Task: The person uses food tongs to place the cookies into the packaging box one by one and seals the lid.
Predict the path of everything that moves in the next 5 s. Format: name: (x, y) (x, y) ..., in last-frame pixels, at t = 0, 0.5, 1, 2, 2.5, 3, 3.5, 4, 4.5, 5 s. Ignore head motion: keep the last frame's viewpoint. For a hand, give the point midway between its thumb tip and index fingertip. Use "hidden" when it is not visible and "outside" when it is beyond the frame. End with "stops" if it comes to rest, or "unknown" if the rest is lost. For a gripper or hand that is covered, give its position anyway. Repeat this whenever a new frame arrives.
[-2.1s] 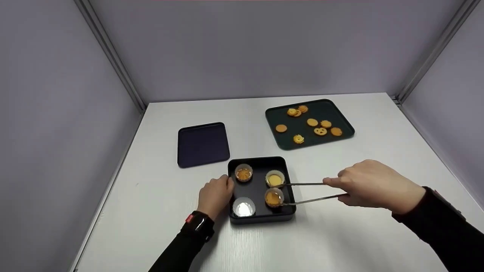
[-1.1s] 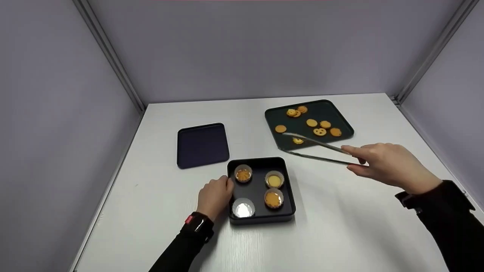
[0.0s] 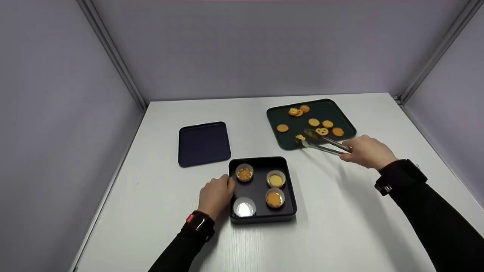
metal tongs with red handles: (338, 148) (338, 144) (336, 142) (339, 142) (340, 142) (337, 142) (339, 142) (336, 139) (322, 154) (313, 181)
yellow swirl cookie: (299, 138) (299, 138) (299, 138) (302, 137) (303, 138) (303, 137) (302, 136) (289, 125) (264, 142) (250, 181)
right hand: (344, 157) (344, 150) (344, 148) (344, 149) (347, 150) (343, 150) (343, 149) (338, 146) (323, 161) (314, 185)

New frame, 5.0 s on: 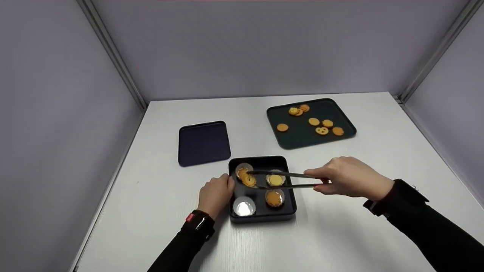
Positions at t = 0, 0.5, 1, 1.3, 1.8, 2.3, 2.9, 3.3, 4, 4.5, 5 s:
metal tongs with red handles: (311, 181) (305, 194) (301, 194) (300, 197) (298, 196) (300, 196) (311, 188) (330, 180) (352, 150) (377, 145) (386, 149)
yellow swirl cookie: (249, 180) (246, 200) (243, 200) (241, 205) stops
right hand: (312, 184) (309, 197) (303, 198) (302, 200) (301, 200) (301, 199) (314, 192) (331, 182) (359, 160) (377, 151) (384, 153)

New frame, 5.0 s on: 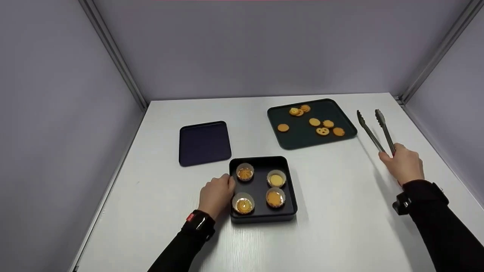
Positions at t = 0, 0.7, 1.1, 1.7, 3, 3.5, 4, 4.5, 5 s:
metal tongs with red handles: (387, 150) (387, 159) (386, 161) stops
dark blue square lid: (205, 144) (205, 144) (205, 144) (205, 144) (205, 144) (205, 144) (205, 143) (204, 147) (200, 154)
left hand: (229, 183) (229, 183) (228, 183) (229, 183) (229, 184) (222, 176) (206, 163) (200, 167) (199, 170)
right hand: (385, 154) (387, 162) (386, 167) (384, 170) (340, 147) (327, 154) (323, 156) stops

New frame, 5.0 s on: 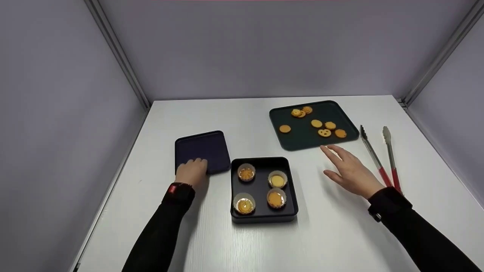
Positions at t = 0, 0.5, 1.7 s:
dark blue square lid: (202, 154) (202, 145) (234, 118)
left hand: (200, 169) (200, 152) (206, 121)

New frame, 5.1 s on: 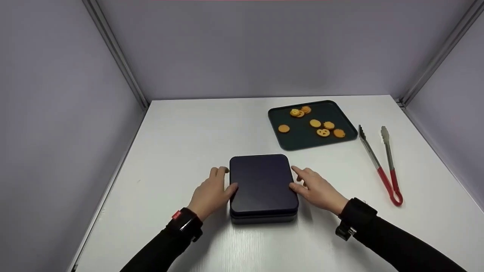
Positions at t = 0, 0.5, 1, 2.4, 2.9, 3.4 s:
left hand: (232, 179) (246, 210) (246, 207) (243, 200) stops
right hand: (290, 176) (279, 209) (279, 206) (289, 196) stops

